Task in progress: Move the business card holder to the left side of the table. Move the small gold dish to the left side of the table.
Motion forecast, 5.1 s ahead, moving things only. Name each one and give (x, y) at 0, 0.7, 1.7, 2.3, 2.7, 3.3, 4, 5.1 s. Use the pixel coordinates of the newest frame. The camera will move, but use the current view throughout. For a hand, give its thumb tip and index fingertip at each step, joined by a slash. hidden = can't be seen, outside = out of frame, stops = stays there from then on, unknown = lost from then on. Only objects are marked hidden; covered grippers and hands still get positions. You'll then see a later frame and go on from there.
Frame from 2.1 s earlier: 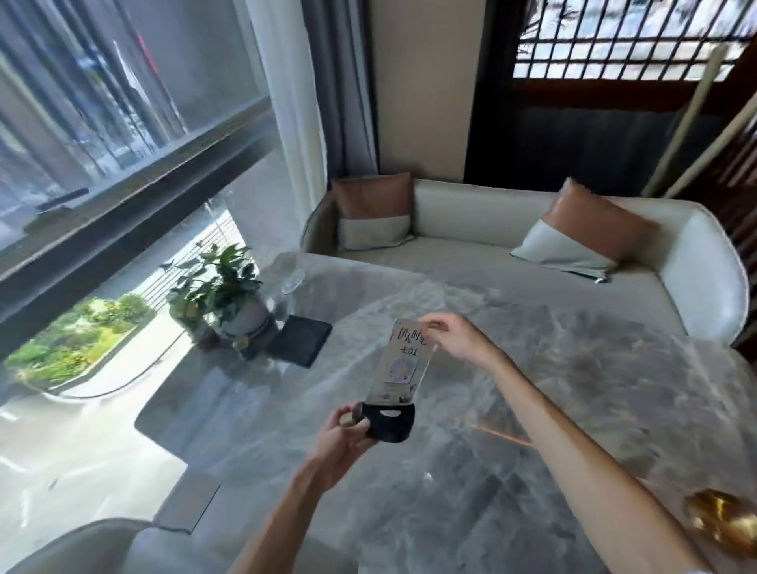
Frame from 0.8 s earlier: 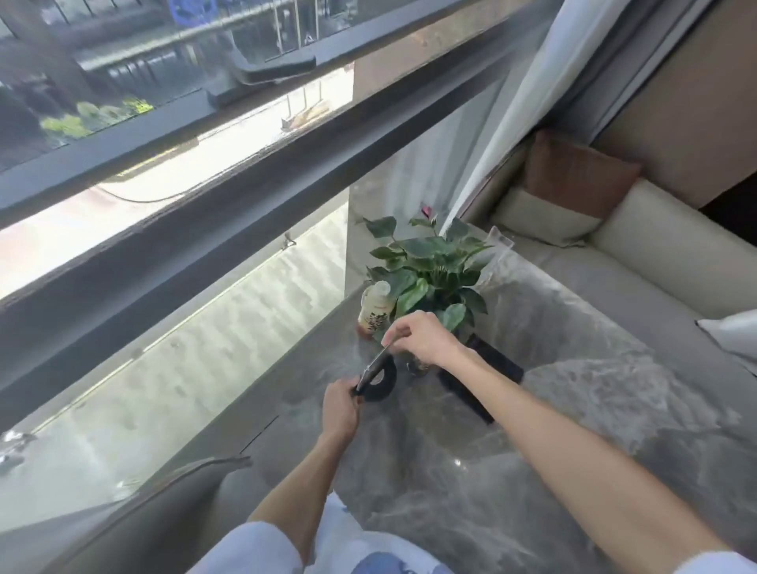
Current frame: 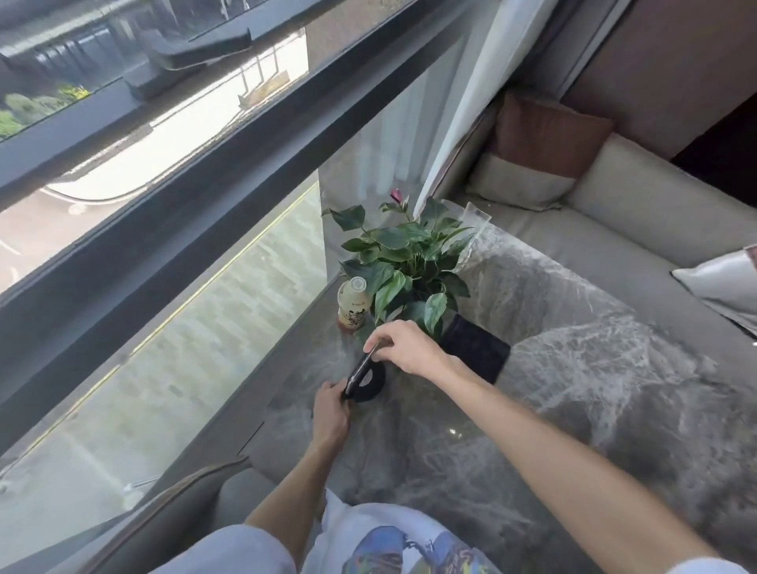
small round gold dish: outside outside outside outside outside outside outside (436, 408)
left hand: (343, 403)/(356, 399) (493, 495)/(466, 468) outside outside outside outside outside (419, 418)/(420, 411)
right hand: (377, 358)/(368, 352) (617, 548)/(618, 508) outside outside outside outside outside/(634, 563) (445, 430)/(455, 420)

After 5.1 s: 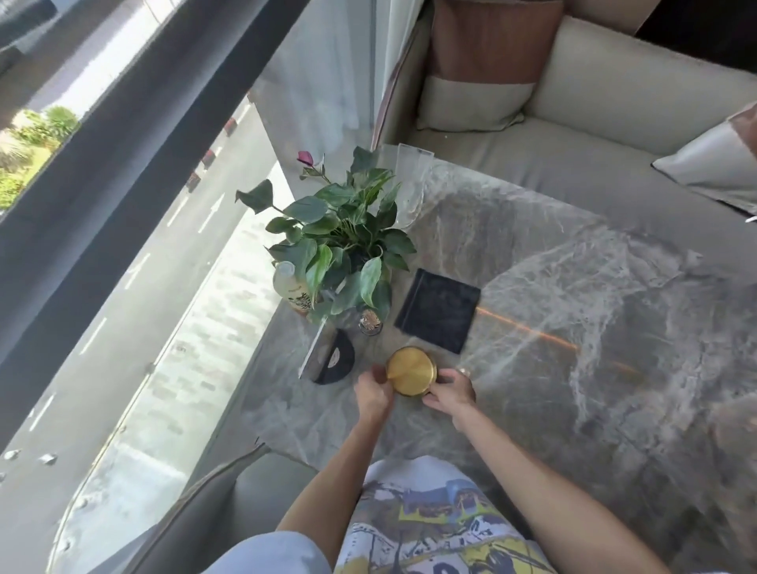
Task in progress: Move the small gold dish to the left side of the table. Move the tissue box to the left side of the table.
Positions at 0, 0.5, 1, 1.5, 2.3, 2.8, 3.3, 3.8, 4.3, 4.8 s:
square wooden tissue box: outside outside outside outside outside outside outside (571, 561) (421, 497) (361, 445)
left hand: (391, 386)/(393, 378) (396, 384)/(389, 376) (465, 409)/(461, 395) (692, 548)/(694, 535) outside outside outside outside/(538, 565) (418, 522)/(392, 511) (354, 465)/(327, 458)
right hand: (423, 390)/(433, 377) (430, 384)/(439, 377) (571, 452)/(562, 440) outside outside outside outside (597, 570)/(578, 509) (442, 508)/(437, 480) (378, 433)/(374, 413)

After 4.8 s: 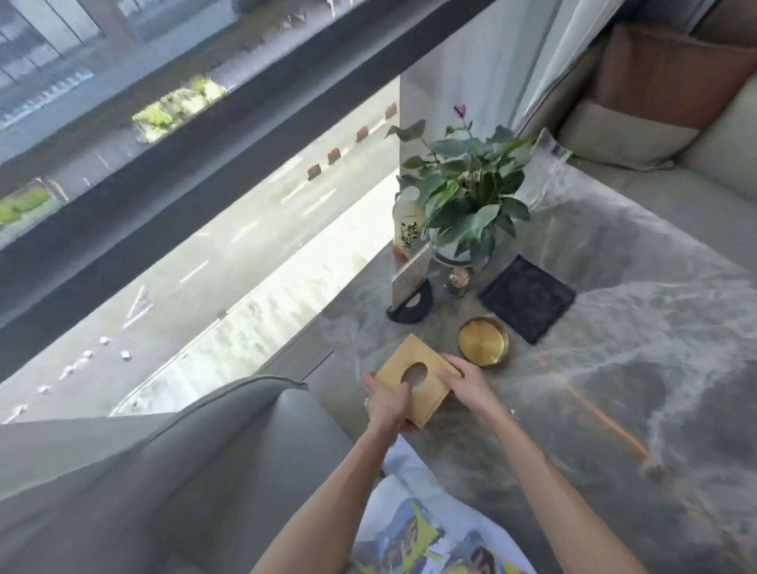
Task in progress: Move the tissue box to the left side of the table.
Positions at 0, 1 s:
right hand: (435, 371)/(435, 358) (450, 382)/(450, 378)

